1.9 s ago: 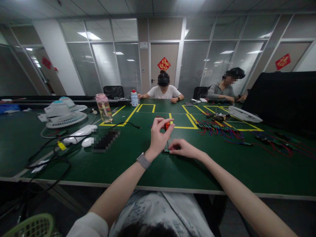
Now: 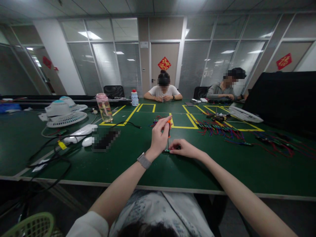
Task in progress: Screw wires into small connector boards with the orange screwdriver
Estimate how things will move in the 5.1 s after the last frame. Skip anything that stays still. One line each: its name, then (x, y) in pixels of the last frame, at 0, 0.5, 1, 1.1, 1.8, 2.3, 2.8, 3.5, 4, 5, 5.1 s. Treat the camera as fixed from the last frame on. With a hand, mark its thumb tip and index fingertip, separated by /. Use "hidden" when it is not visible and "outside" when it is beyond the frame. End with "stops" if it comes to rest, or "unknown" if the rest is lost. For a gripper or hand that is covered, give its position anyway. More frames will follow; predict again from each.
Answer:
left hand: (169, 123)/(173, 117) (169, 123)/(174, 118) (172, 125)/(174, 120) (170, 124)/(174, 116) (172, 125)/(174, 118) (175, 127)/(176, 118) (177, 129)/(180, 121) (177, 128)/(177, 121) (174, 125)/(175, 121) (175, 126)/(175, 121) (172, 125)/(175, 119)

